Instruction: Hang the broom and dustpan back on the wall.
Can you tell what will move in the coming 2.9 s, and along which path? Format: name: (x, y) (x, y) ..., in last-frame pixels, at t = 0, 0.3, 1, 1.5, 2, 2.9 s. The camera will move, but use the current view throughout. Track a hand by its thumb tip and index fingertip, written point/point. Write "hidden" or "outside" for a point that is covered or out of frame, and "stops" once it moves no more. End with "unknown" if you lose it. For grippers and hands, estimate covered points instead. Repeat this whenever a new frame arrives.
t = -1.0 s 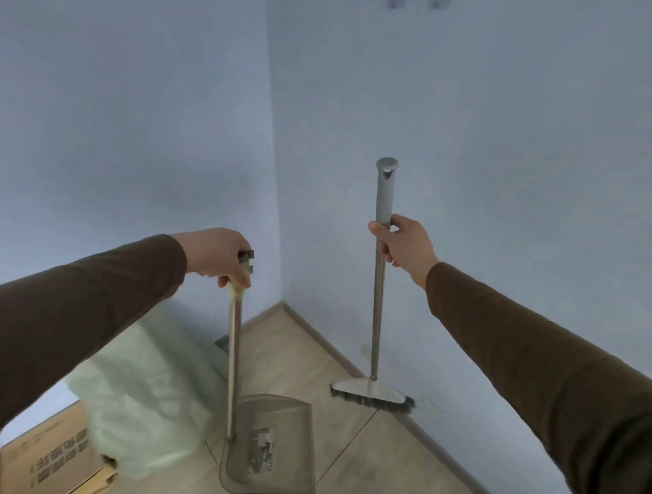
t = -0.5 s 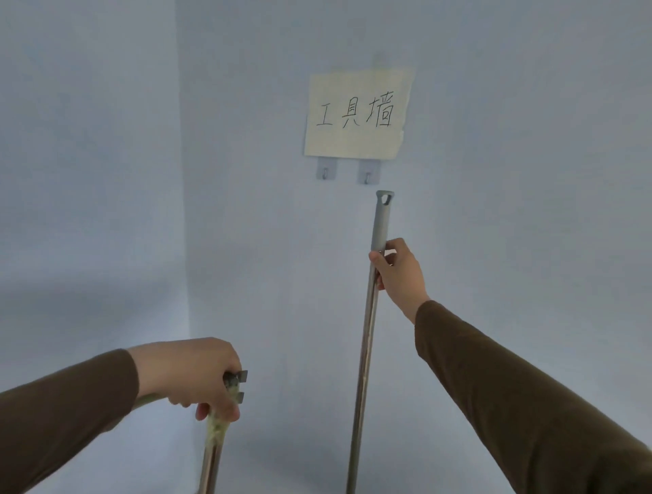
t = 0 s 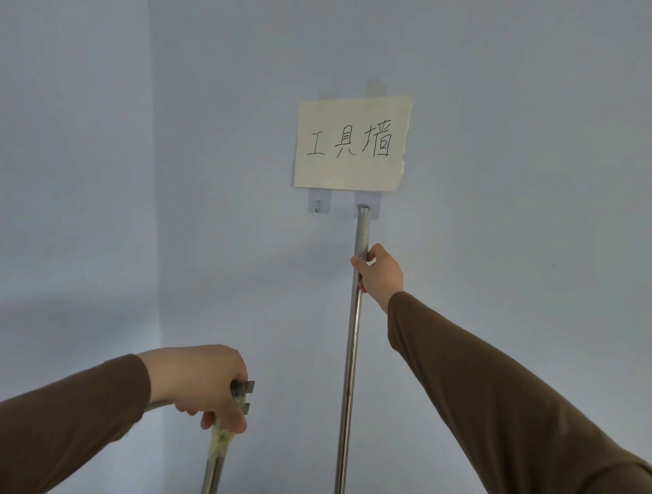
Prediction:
broom with metal pole and gray grip: (351, 349) (352, 336) (354, 303) stops
long-handled dustpan: (219, 443) (235, 402) (266, 330) (290, 316) (297, 304) (295, 312)
left hand: (246, 428)/(227, 414) (259, 387)/(240, 378) (286, 299)/(273, 288) (319, 246)/(323, 228) (316, 256)/(313, 253) (312, 282)/(304, 267)
right hand: (354, 256)/(365, 262) (352, 260)/(361, 269) (337, 276)/(362, 297) (285, 316)/(286, 318) (301, 275)/(299, 276) (306, 301)/(309, 295)

